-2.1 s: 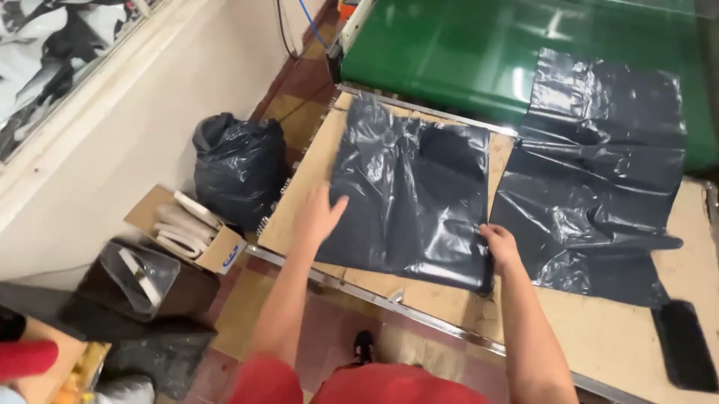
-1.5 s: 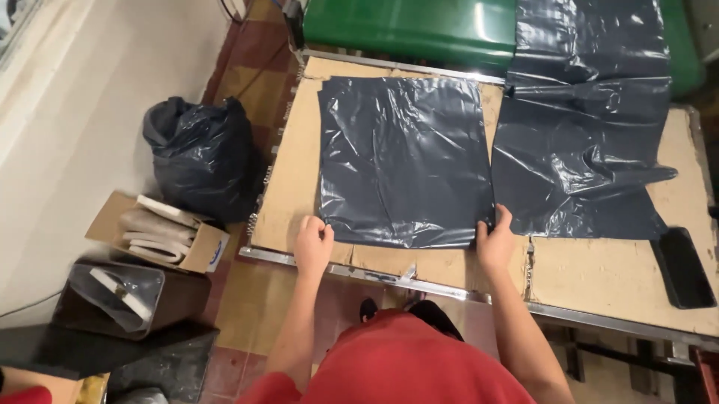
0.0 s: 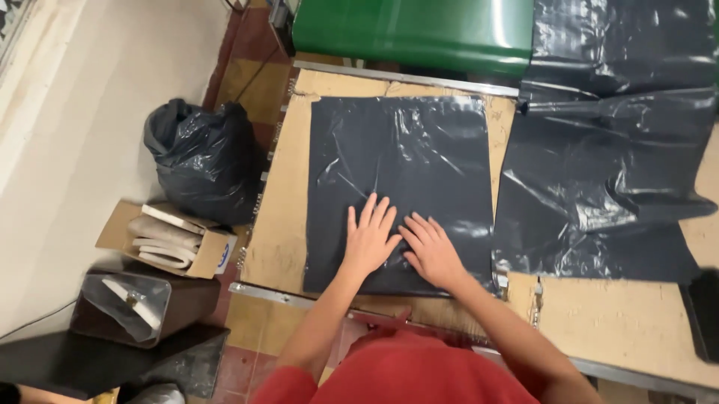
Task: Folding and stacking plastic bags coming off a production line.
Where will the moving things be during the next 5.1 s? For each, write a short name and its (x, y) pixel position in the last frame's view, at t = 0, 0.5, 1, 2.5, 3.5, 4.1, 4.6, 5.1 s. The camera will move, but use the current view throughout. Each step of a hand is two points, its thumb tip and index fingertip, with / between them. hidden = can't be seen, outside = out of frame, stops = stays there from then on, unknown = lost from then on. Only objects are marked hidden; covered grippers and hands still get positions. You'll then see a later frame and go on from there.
black plastic bag: (400, 193) (399, 190) (398, 234) (392, 246) (410, 245) (378, 243) stops
black plastic bag: (612, 140) (612, 140) (612, 140) (612, 140) (612, 140) (606, 152) (652, 155) (611, 201)
left hand: (398, 238)/(393, 209) (413, 204)/(407, 186) (293, 170)/(324, 177) (345, 280)/(315, 239) (362, 227)/(352, 230) (531, 226)/(513, 208) (582, 319)/(576, 305) (525, 267)/(527, 249)
right hand: (404, 253)/(400, 228) (449, 129)/(455, 101) (472, 251)/(470, 252) (433, 229)/(465, 202) (447, 279)/(440, 279) (687, 214)/outside (678, 228)/(686, 195) outside

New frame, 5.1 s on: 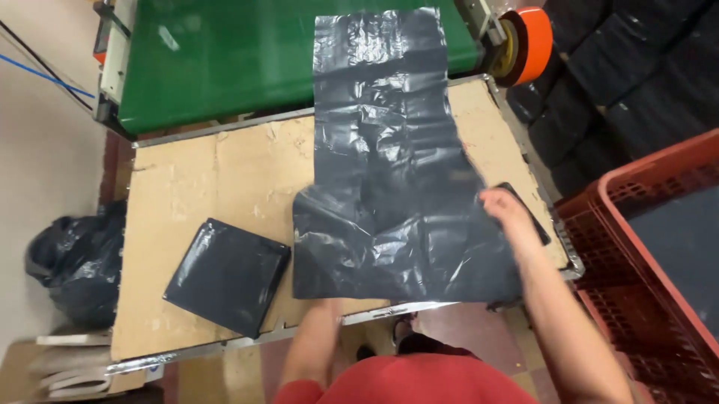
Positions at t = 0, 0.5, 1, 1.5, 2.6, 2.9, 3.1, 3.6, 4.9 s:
black plastic bag: (388, 168) (388, 202) (397, 220) (388, 191) (394, 194) (403, 213) (397, 221) (396, 225) (441, 229)
left hand: (353, 246)/(354, 231) (327, 312)/(336, 307) (276, 252)/(293, 248) (331, 158)/(318, 163) (413, 183)/(407, 165) (322, 157)/(353, 167) (310, 169)/(334, 176) (342, 242)/(333, 226) (409, 201)/(396, 193)
right hand: (484, 202)/(481, 193) (469, 283)/(461, 269) (543, 237)/(533, 225) (439, 139)/(446, 141) (427, 114)/(433, 108) (460, 195)/(450, 186) (466, 241)/(462, 236) (469, 257)/(463, 251) (456, 269)/(448, 273)

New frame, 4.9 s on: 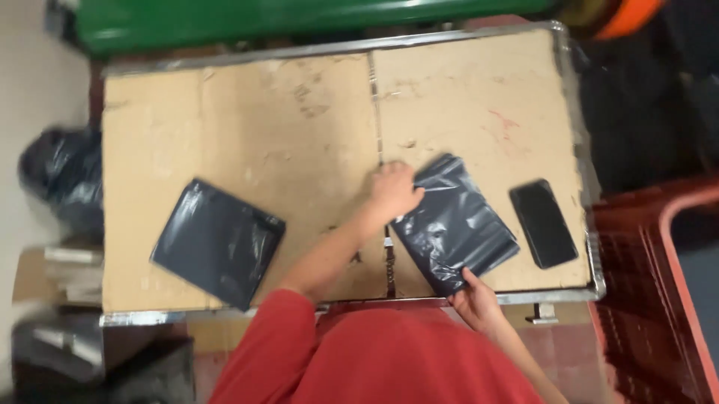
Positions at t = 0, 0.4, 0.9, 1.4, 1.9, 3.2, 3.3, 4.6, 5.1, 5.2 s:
black plastic bag: (219, 242) (219, 242) hidden hidden hidden outside hidden hidden hidden hidden
black plastic bag: (454, 224) (401, 264) (202, 244) (194, 243) (202, 244) outside outside outside hidden hidden
left hand: (423, 190)/(410, 176) (323, 277)/(322, 259) (153, 233)/(146, 234) (189, 247)/(162, 222) (192, 205)/(178, 192) (562, 379)/(565, 382) (556, 372)/(555, 375) (513, 357)/(513, 356) (326, 222)/(330, 219) (280, 188)/(285, 187)
right hand: (461, 267)/(451, 269) (399, 260)/(402, 247) (225, 268)/(235, 253) (213, 319)/(190, 303) (195, 318)/(185, 287) outside outside outside (436, 237)/(446, 216) (403, 204)/(406, 192)

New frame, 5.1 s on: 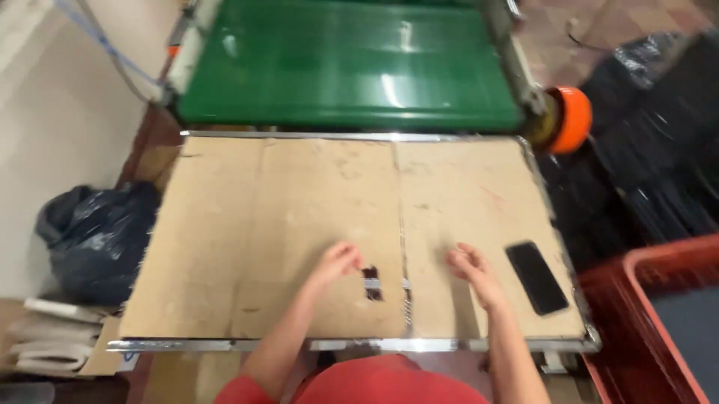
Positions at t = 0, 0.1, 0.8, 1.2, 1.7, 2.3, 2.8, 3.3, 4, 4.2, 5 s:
black plastic bag: hidden hidden (282, 44) (277, 83) (202, 239) (266, 225) (263, 211) (256, 212) (253, 220) (257, 223) (271, 227)
black plastic bag: hidden hidden (414, 46) (428, 99) (410, 165) stops
left hand: (357, 250)/(359, 250) (319, 222)/(321, 223) (254, 127)/(281, 136) (253, 158)/(258, 158) (167, 361)/(187, 332) (202, 171)/(191, 164) (192, 297)/(179, 307) (185, 307)/(171, 323) (179, 312)/(177, 316) (188, 310)/(184, 318) (287, 219)/(275, 198)
right hand: (455, 257)/(460, 246) (427, 231)/(426, 227) (438, 126)/(423, 143) (450, 191)/(446, 188) (323, 278)/(321, 251) (329, 204)/(357, 205) (369, 266)/(365, 261) (363, 267)/(360, 266) (349, 283)/(356, 276) (337, 293)/(342, 285) (326, 172)/(330, 147)

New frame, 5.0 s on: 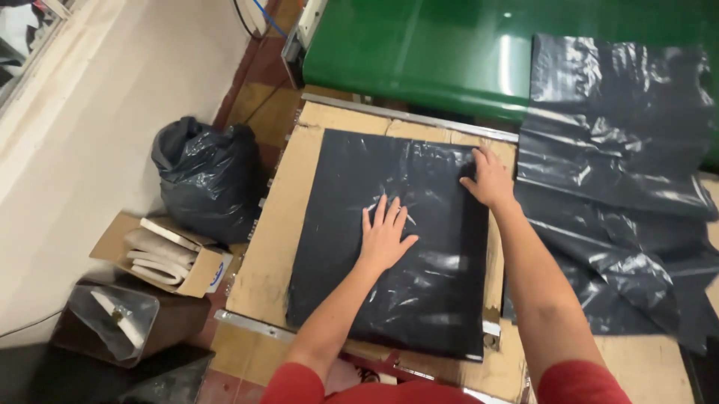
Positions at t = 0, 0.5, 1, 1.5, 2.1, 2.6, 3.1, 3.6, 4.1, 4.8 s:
black plastic bag: (393, 241) (396, 250) (389, 287) (387, 289) (400, 341) (418, 304) (369, 274) stops
black plastic bag: (618, 191) (618, 191) (618, 191) (618, 191) (618, 191) (618, 191) (614, 206) (684, 221) (646, 293) (591, 323)
left hand: (415, 238)/(404, 209) (348, 184)/(383, 196) (309, 232)/(296, 221) (321, 336)/(326, 319) (387, 266)/(389, 298) (383, 271)/(376, 264) (499, 289)/(489, 270) outside outside outside/(476, 379)
right hand: (462, 180)/(474, 151) (458, 204)/(460, 194) (462, 335)/(451, 326) (465, 350)/(461, 330) (403, 398)/(388, 367) (467, 361)/(457, 354) (711, 274)/outside (696, 300)/(698, 265) outside (642, 399)/(643, 386)

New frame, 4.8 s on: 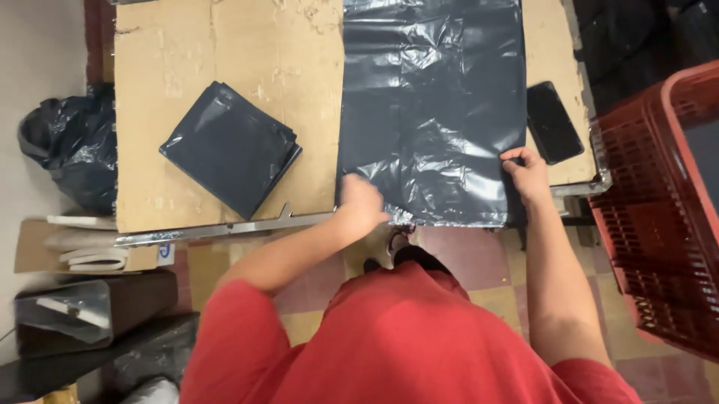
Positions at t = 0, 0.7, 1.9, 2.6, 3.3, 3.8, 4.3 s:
black plastic bag: (433, 107) (441, 99) (459, 83) (445, 90) (454, 87) (441, 128) (448, 117)
left hand: (389, 217)/(369, 205) (372, 238)/(371, 199) (334, 5)/outside (381, 20)/(367, 33) (409, 15)/(441, 42) (353, 72)/(359, 75) (437, 132)/(427, 97)
right hand: (504, 165)/(503, 154) (514, 176)/(511, 166) (615, 20)/(671, 22) (535, 0)/outside outside (522, 155)/(517, 152) (434, 136)/(455, 97)

